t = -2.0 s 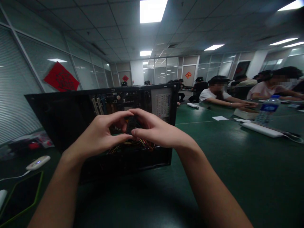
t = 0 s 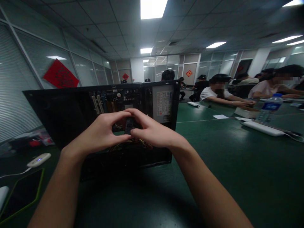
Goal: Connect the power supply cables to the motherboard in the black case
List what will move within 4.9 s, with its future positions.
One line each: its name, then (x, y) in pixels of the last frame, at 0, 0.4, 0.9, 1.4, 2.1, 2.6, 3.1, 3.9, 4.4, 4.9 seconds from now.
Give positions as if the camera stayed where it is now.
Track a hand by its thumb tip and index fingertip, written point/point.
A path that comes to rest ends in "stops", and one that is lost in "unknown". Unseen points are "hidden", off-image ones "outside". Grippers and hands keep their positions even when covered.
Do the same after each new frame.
multicolored power cable bundle with black connector: (134, 131) (134, 131) (135, 130) (132, 132) (128, 136) (127, 137) stops
left hand: (133, 137)/(136, 116) (133, 136)/(134, 117) (130, 134)/(131, 114) (126, 125)/(125, 117) (125, 132)/(130, 130) (123, 132)/(128, 131) unknown
right hand: (132, 133)/(120, 114) (132, 126)/(124, 113) (137, 120)/(126, 111) (137, 119)/(129, 118) (137, 129)/(134, 129) (137, 129)/(134, 130) (136, 132)/(134, 131) (134, 133)/(134, 132) stops

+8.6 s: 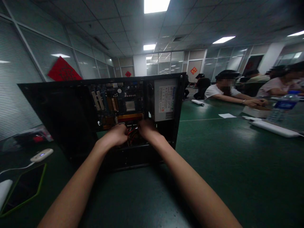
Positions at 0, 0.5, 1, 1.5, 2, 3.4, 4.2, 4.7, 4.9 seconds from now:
left hand: (126, 138)/(126, 140) (127, 138)/(127, 140) (126, 126)/(127, 127) (127, 127)/(129, 128) (126, 127)/(129, 128) (126, 127)/(127, 130) (124, 127)/(126, 129) (113, 148)/(109, 148) (112, 153)/(104, 153)
right hand: (139, 126)/(139, 128) (139, 129)/(139, 128) (139, 128)/(138, 128) (137, 128)/(137, 128) (137, 128)/(137, 127) (136, 127)/(137, 126) (135, 127)/(135, 127) (130, 147)/(141, 143) (135, 150)/(144, 144)

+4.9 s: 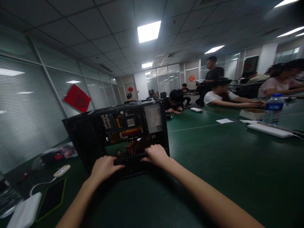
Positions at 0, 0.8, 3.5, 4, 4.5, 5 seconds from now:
black computer case: (121, 139) (121, 141) hidden hidden (192, 132) (181, 131)

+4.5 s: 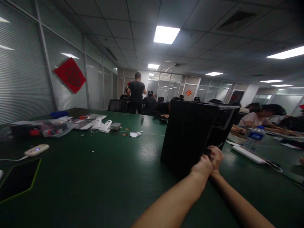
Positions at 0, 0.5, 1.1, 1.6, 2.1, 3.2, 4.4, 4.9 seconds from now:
black computer case: (196, 139) (187, 136) (151, 132) (124, 127) (124, 127) (139, 128) stops
multicolored power cable bundle with black connector: (142, 142) (142, 142) (142, 142) (142, 142) (142, 142) (142, 142) (136, 138) (133, 142)
left hand: (205, 161)/(202, 157) (171, 160)/(168, 157) (130, 154)/(128, 151) (111, 146)/(101, 153) (112, 144)/(104, 150) (158, 189)/(160, 162) (133, 137)/(125, 138) (129, 147)/(126, 144)

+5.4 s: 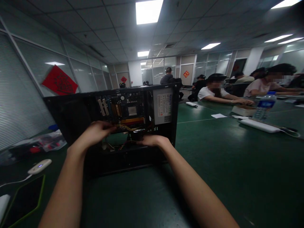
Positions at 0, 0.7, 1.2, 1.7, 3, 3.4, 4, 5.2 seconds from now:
multicolored power cable bundle with black connector: (127, 134) (131, 141) (129, 141) (136, 134) (136, 127) (141, 132) (113, 135) (133, 117)
left hand: (117, 127)/(115, 130) (127, 150)/(122, 154) (124, 143)/(119, 147) (124, 139)/(123, 139) (130, 134)/(133, 120) (140, 131)/(142, 119) (104, 112)/(108, 105) unknown
right hand: (135, 144)/(137, 143) (142, 157)/(143, 157) (130, 138)/(132, 145) (130, 119)/(130, 127) (136, 111)/(136, 114) (125, 139)/(128, 136) (103, 157)/(119, 154) (100, 133)/(134, 156)

